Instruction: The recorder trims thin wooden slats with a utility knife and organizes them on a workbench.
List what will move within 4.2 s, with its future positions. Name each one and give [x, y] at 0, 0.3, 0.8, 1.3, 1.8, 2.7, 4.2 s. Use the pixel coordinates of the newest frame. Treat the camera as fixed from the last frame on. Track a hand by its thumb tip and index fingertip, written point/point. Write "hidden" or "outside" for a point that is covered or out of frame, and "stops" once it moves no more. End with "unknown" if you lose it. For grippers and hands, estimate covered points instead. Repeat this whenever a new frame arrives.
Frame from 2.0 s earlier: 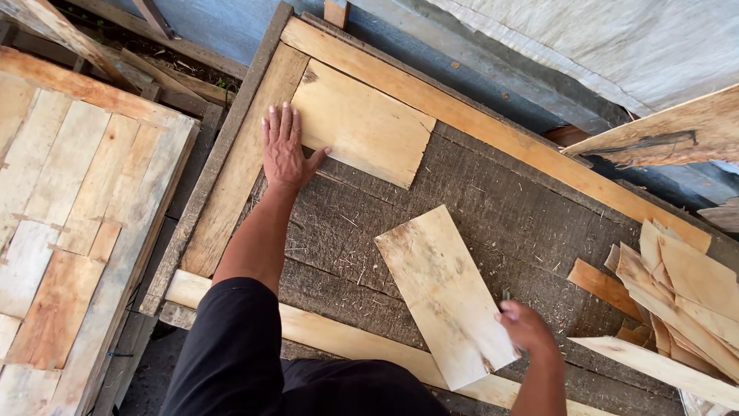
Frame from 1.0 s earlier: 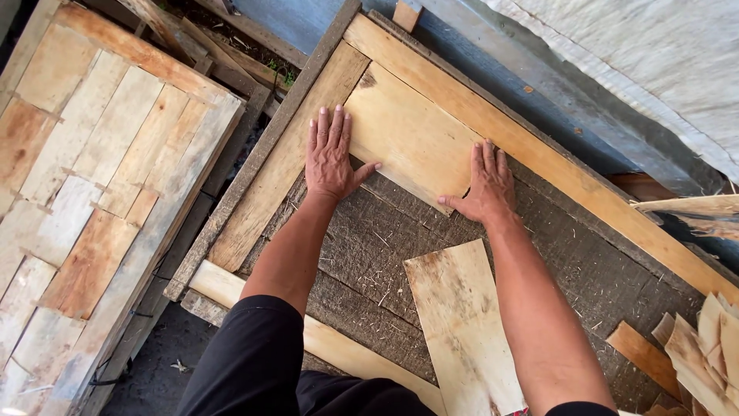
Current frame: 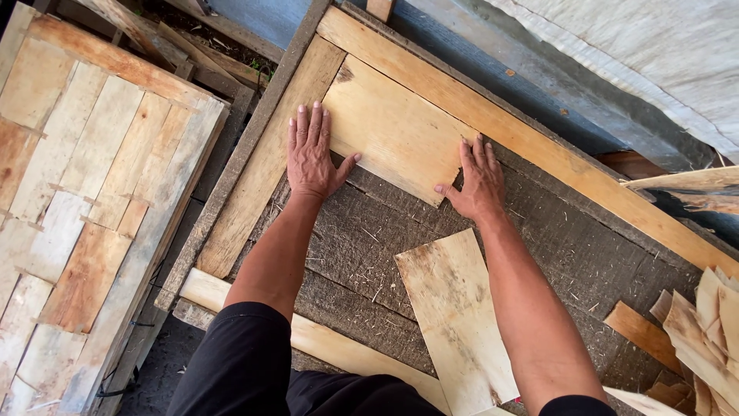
veneer sheet with dark stains: [455, 320] [455, 320] [455, 320] [455, 320] [455, 320] [492, 311] [531, 207]
left hand: [361, 154]/[323, 107] [362, 155]/[322, 108] [361, 155]/[323, 110] [360, 153]/[323, 109] [358, 157]/[320, 107] [385, 177]/[408, 153] [438, 205]/[442, 180]
right hand: [435, 190]/[467, 137] [434, 194]/[467, 137] [432, 192]/[466, 136] [434, 192]/[464, 138] [456, 270]/[487, 247] [521, 286]/[511, 280] [501, 225]/[545, 202]

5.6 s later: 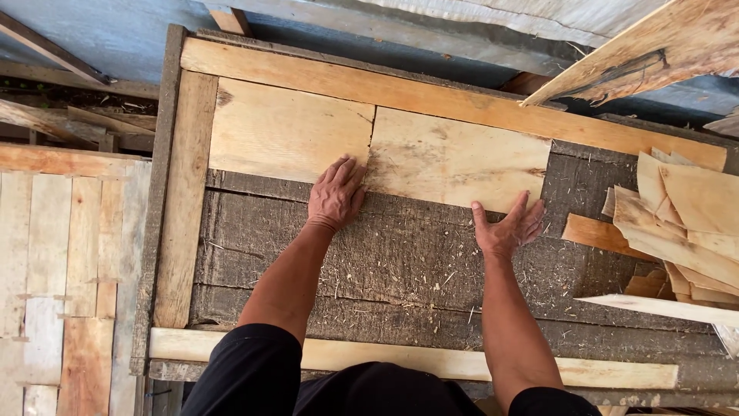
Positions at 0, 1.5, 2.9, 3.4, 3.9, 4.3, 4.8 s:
long veneer sheet with reddish grain: hidden hidden outside outside outside [548, 288] [442, 279]
left hand: [365, 186]/[363, 164] [363, 185]/[358, 157] [423, 346]/[406, 309] [420, 348]/[407, 311] [445, 346]/[422, 310] [461, 328]/[452, 301] [367, 305]/[357, 285]
right hand: [472, 205]/[532, 191] [476, 319]/[501, 299] [698, 222]/[697, 214] unknown

